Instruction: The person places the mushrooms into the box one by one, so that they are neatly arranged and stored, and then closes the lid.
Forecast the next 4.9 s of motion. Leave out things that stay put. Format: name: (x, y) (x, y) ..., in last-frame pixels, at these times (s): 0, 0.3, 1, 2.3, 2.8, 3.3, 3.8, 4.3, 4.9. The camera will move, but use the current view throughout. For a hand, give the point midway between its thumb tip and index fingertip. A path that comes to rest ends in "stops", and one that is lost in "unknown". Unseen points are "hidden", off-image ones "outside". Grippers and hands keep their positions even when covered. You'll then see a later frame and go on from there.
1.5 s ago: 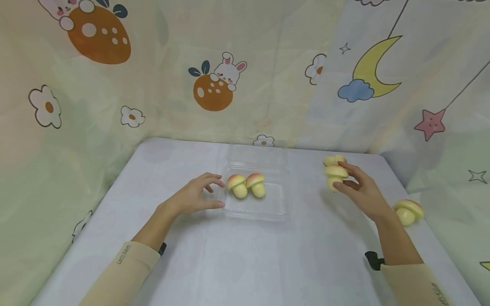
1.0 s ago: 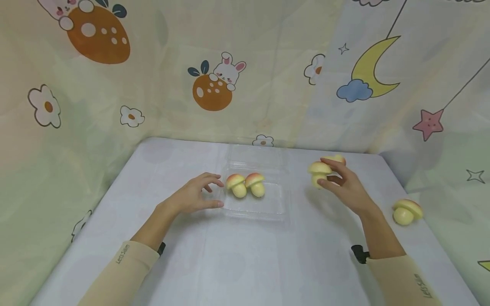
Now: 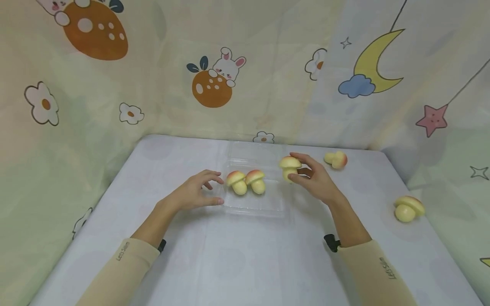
yellow toy mushroom with red-tinged cap: (289, 167) (284, 169) (275, 177) (272, 182) stops
right hand: (292, 167) (286, 168) (275, 176) (272, 181) (273, 180) (278, 177) (285, 174) (296, 175) (317, 177)

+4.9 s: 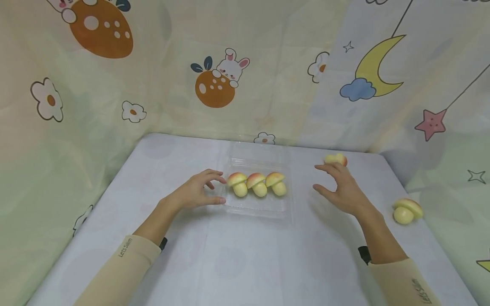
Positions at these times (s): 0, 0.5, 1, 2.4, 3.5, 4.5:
right hand: (318, 178) (334, 183) (353, 187) (411, 193) (409, 204) (406, 202)

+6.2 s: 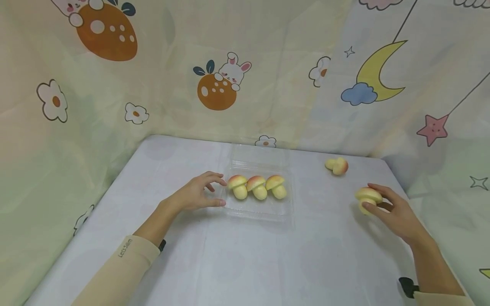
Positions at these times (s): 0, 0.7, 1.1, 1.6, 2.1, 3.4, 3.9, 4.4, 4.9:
yellow toy mushroom with red-tinged cap: (368, 200) (345, 191) (328, 182) (309, 176) (286, 176) (253, 194) (252, 197) stops
right hand: (370, 196) (345, 188) (329, 180) (310, 173) (286, 174) (251, 194) (249, 198) stops

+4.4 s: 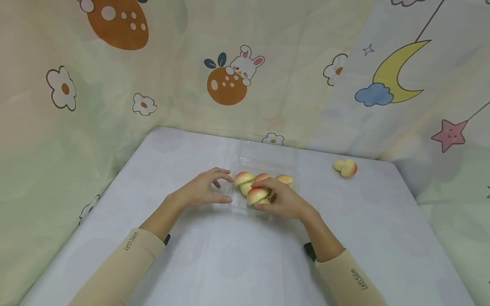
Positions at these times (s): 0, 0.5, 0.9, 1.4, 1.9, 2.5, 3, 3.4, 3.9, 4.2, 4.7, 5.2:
yellow toy mushroom with red-tinged cap: (346, 168) (346, 168) (346, 168) (346, 168) (346, 168) (346, 168) (346, 168) (346, 168) (348, 167) (346, 168) (344, 173) (335, 175)
right hand: (256, 199) (256, 199) (256, 199) (262, 195) (282, 177) (304, 167) (322, 165) (337, 163) (348, 165) (346, 168) (346, 172) (342, 179)

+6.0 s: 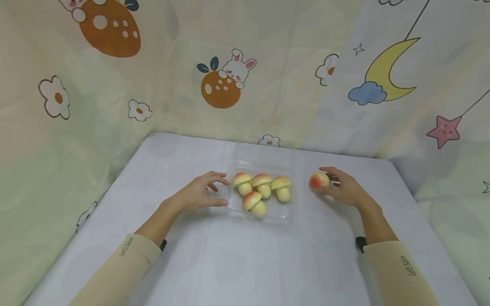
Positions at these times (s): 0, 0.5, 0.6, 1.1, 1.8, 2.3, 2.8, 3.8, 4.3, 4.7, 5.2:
yellow toy mushroom with red-tinged cap: (319, 181) (318, 180) (318, 180) (317, 177) (307, 180) (295, 184) (285, 192) (278, 203) (278, 207) stops
right hand: (322, 179) (322, 177) (322, 176) (321, 173) (310, 176) (298, 180) (286, 190) (276, 201) (277, 200) (275, 205) (276, 197)

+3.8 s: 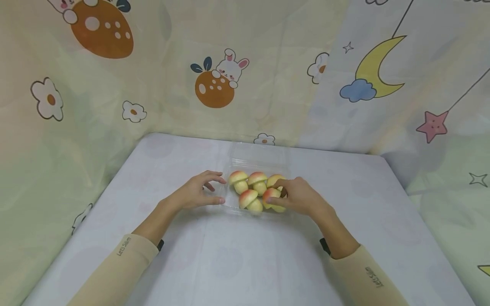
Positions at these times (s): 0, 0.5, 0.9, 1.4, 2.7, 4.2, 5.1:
right hand: (271, 198) (272, 197) (270, 202) (271, 194) (298, 149) (312, 141) (302, 188)

